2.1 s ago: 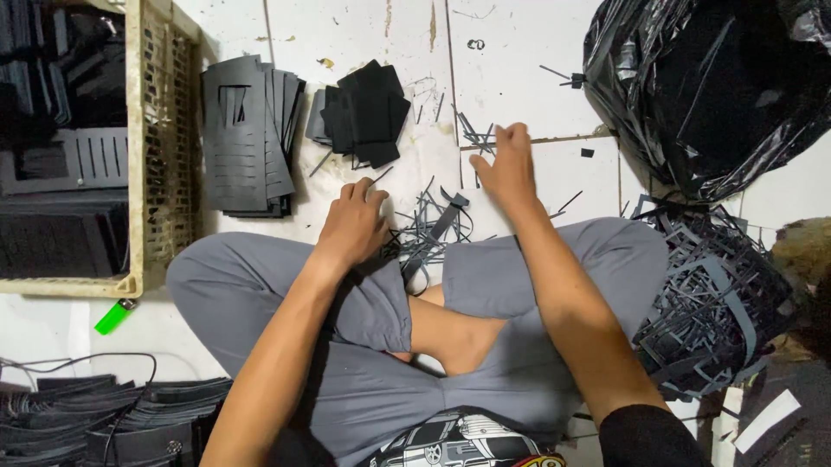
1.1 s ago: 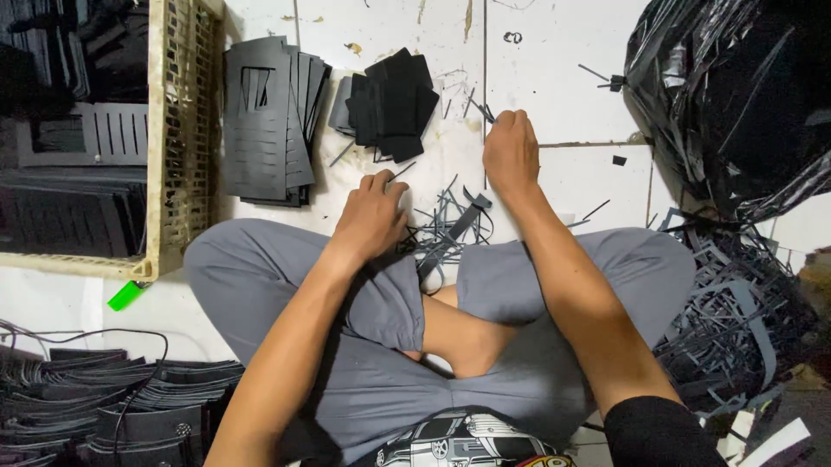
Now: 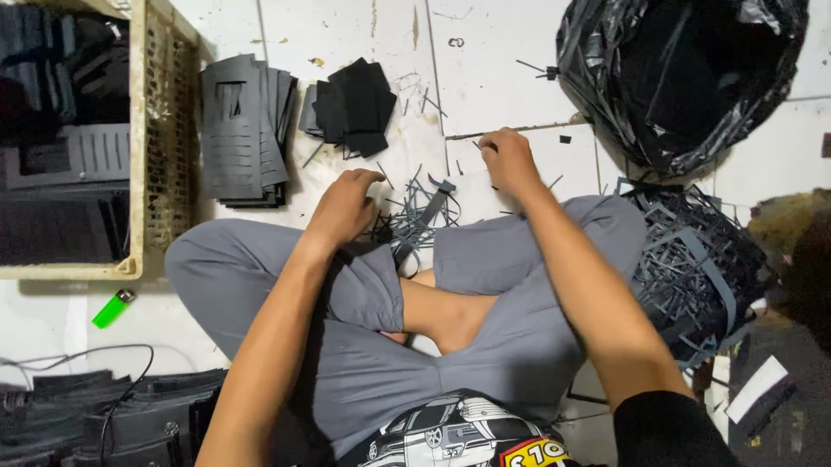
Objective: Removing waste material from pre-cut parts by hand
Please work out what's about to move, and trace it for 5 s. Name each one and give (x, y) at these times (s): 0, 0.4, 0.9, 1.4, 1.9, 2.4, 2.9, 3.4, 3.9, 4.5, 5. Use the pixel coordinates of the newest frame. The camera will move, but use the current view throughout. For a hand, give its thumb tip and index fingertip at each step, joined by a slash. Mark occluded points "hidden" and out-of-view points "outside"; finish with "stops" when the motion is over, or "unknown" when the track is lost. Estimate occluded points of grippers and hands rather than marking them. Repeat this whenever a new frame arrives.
right hand: (485, 149)/(480, 144) (544, 211)/(562, 173) (510, 207)/(525, 182) (502, 190)/(521, 183) (512, 182)/(526, 177) (508, 180)/(515, 181) (516, 216)/(520, 224) (537, 192)/(558, 170) (501, 160)/(500, 138) (484, 158)/(495, 135) (472, 162)/(493, 134)

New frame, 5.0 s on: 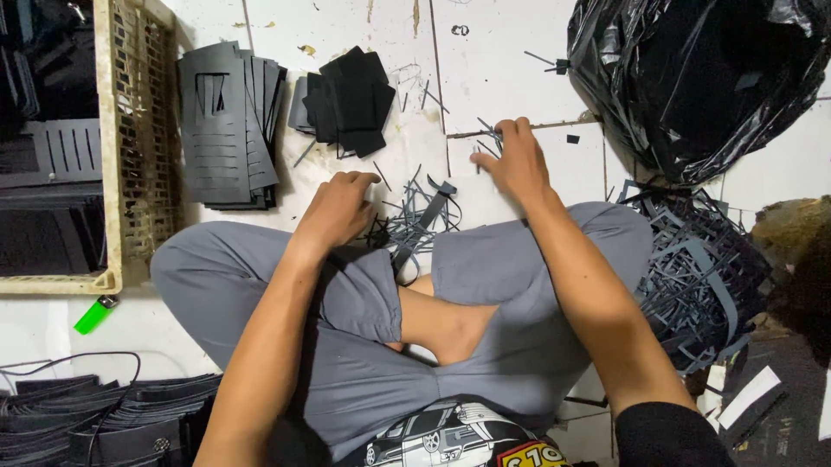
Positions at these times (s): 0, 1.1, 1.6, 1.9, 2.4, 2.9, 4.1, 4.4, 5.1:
tangle of grey offcut strips: (415, 219) (415, 219) (415, 219) (412, 216) (411, 205) (404, 195) (771, 293) (724, 307) hidden
small bunch of thin dark slivers: (493, 139) (485, 137) (445, 190) hidden hidden hidden hidden hidden hidden
left hand: (367, 205)/(377, 179) (365, 205)/(375, 178) (365, 202)/(373, 176) (370, 233)/(382, 197) (381, 247)/(411, 199) (390, 224)/(371, 179) (777, 317)/(777, 281) (703, 284)/(720, 268) (370, 244)/(364, 212)
right hand: (476, 161)/(499, 130) (494, 151)/(498, 145) (452, 198)/(444, 188) (454, 230)/(439, 179) (444, 236)/(423, 180) (442, 213)/(441, 163) (774, 323)/(810, 289) (781, 337)/(813, 320) (474, 240)/(476, 219)

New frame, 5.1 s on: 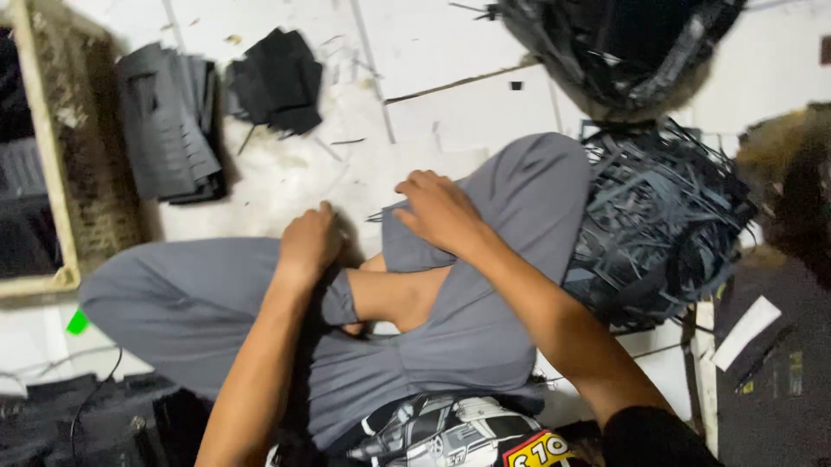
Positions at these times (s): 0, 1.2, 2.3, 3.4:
black plastic bag of cut pieces: (617, 39) (617, 39) (617, 39) outside
left hand: (330, 239)/(322, 211) (313, 204)/(311, 200) (576, 202)/(578, 185) (526, 33)/(481, 43)
right hand: (400, 215)/(400, 194) (338, 153)/(338, 148) (592, 194)/(588, 177) (599, 72)/(611, 104)

